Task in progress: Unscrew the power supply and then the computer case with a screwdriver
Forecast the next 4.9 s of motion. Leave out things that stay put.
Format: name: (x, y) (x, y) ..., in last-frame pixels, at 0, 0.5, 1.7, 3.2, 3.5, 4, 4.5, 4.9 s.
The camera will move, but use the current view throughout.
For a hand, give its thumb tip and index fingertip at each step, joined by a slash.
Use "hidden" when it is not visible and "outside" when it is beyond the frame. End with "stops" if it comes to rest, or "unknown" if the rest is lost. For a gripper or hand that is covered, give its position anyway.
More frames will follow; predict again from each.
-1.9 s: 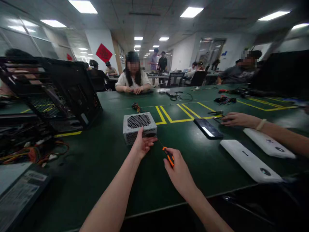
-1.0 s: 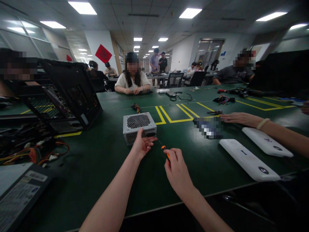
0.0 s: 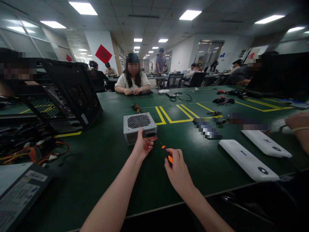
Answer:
right hand: (168, 159)/(166, 152) (170, 160)/(167, 152) (167, 163)/(164, 156) (167, 160)/(166, 152) (167, 159)/(166, 150) (165, 163)/(163, 153) stops

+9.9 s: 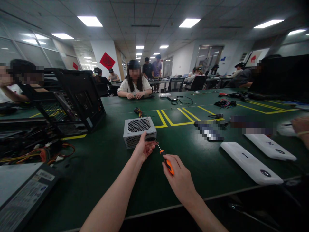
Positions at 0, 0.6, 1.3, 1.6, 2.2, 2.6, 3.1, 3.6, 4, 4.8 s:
right hand: (167, 165)/(164, 157) (167, 165)/(164, 156) (168, 164)/(164, 156) (168, 164)/(164, 155) (168, 163)/(165, 155) (167, 164)/(164, 155) (169, 164)/(165, 157) (172, 166)/(169, 162) (170, 163)/(167, 158) (169, 165)/(162, 159)

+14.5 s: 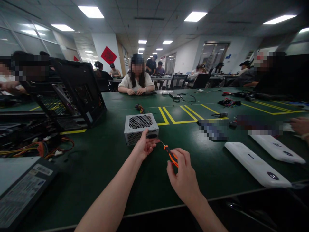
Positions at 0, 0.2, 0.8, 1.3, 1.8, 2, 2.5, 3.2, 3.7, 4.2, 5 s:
right hand: (172, 162)/(171, 152) (170, 161)/(169, 153) (172, 162)/(167, 156) (171, 163)/(165, 158) (170, 162)/(166, 157) (171, 160)/(171, 152) (171, 159)/(169, 152) (171, 162)/(165, 158) (170, 163)/(166, 157) (168, 162)/(165, 156) (170, 160)/(168, 154)

